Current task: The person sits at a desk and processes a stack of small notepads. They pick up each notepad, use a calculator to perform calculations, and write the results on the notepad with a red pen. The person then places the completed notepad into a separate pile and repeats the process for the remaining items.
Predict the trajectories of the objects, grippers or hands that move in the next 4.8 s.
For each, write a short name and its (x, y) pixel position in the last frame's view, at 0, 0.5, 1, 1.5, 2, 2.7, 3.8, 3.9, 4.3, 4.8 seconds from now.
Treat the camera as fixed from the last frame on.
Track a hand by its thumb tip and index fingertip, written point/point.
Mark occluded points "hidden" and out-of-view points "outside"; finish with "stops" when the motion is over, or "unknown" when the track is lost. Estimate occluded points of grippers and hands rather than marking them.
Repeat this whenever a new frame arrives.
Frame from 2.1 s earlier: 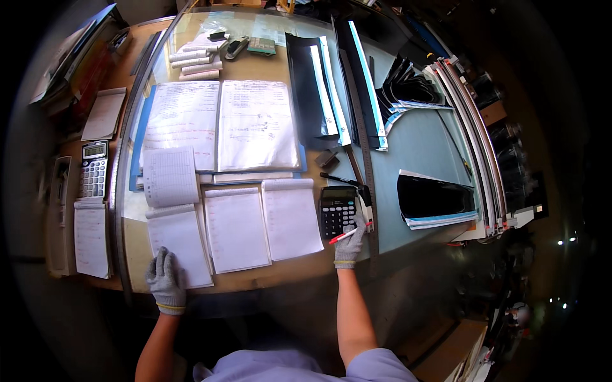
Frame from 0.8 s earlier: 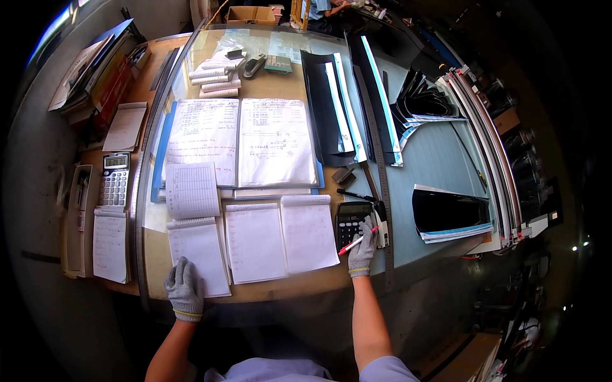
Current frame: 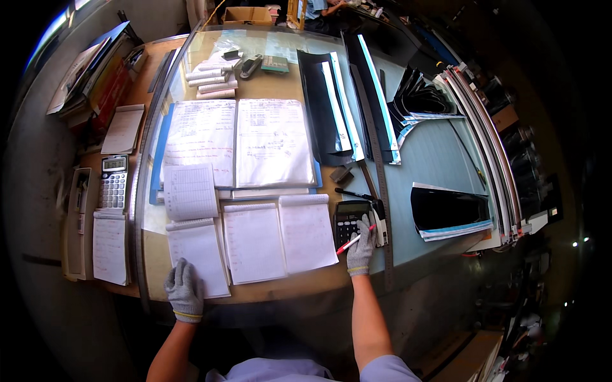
red and white pen: (355, 240) (360, 246) (355, 255) (359, 254) (319, 266) (276, 255) (274, 266) (274, 266) (274, 268) (309, 270)
right hand: (354, 235)/(359, 223) (358, 241)/(365, 232) (352, 250)/(360, 241) (360, 248)/(365, 239) (311, 256)/(311, 242) (257, 247)/(259, 246) (257, 259)/(258, 259) (256, 258)/(257, 258) (256, 258)/(257, 259) (294, 259)/(294, 255)

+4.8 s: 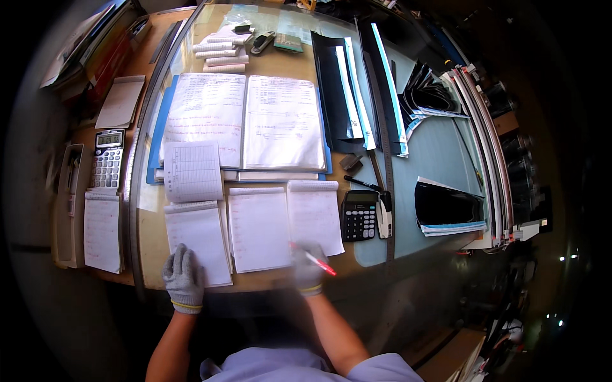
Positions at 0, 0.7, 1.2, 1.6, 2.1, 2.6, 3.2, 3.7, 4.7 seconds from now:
red and white pen: (314, 259) (366, 252) (365, 251) (365, 251) (364, 250) (363, 250) (348, 252) (356, 237) (369, 226)
right hand: (299, 247)/(300, 243) (369, 243)/(367, 242) (366, 242)/(364, 241) (371, 242)/(365, 242) (363, 242)/(364, 240) (368, 243)/(365, 241) (344, 244)/(348, 239) (353, 231)/(357, 225) (366, 219)/(372, 212)

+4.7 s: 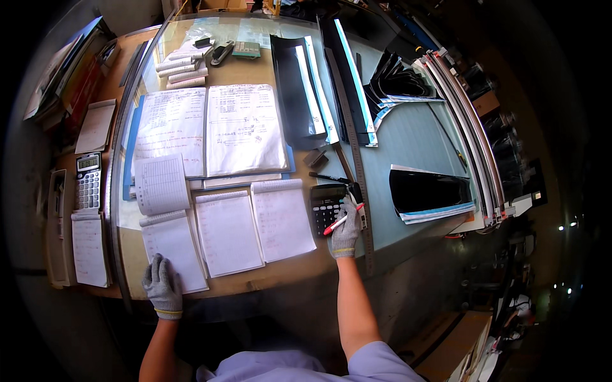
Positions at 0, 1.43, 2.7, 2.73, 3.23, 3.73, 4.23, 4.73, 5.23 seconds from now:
red and white pen: (342, 220) (339, 239) (347, 237) stops
right hand: (339, 214)/(343, 205) (335, 233)/(338, 226) (345, 232)/(350, 224) stops

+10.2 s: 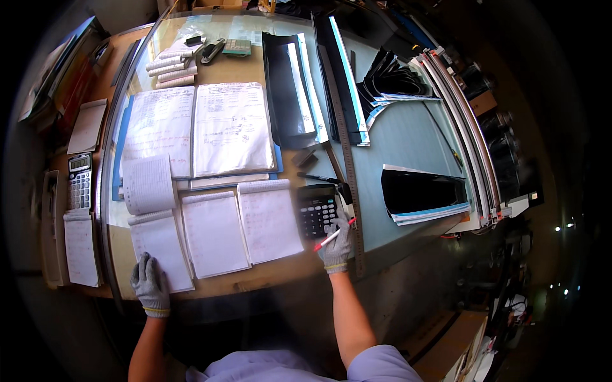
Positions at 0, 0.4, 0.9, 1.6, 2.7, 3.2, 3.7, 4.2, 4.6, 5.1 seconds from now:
red and white pen: (335, 235) (322, 236) (314, 255) (321, 238) (326, 241) (327, 241) (340, 246) (239, 257) (232, 260) (231, 257)
left hand: (159, 276)/(150, 260) (158, 275)/(150, 260) (159, 275)/(149, 259) (159, 275)/(150, 259) (165, 271)/(154, 258) (166, 270)/(155, 258) (167, 271)/(156, 258) (208, 292)/(203, 272) stops
right hand: (326, 226)/(330, 219) (319, 230)/(321, 223) (312, 248)/(311, 241) (320, 231)/(321, 223) (327, 238)/(330, 236) (329, 237)/(332, 235) (339, 239)/(339, 238) (228, 248)/(224, 241) (211, 253)/(214, 251) (213, 247)/(216, 250)

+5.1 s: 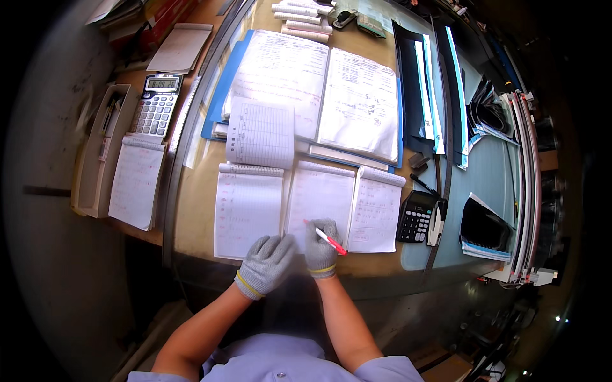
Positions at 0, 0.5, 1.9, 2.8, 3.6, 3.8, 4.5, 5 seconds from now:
red and white pen: (326, 238) (327, 237) (328, 234) (320, 233) (315, 234) (343, 233) (417, 228) (419, 234)
left hand: (288, 266)/(294, 245) (288, 265)/(294, 244) (242, 255)/(236, 231) (242, 252)/(236, 229) (240, 251)/(235, 230) (239, 251)/(234, 230) (238, 249)/(235, 228) (232, 247)/(229, 226)
right hand: (310, 222)/(312, 226) (312, 223)/(313, 227) (324, 220)/(322, 210) (317, 223)/(314, 211) (313, 224)/(311, 212) unknown

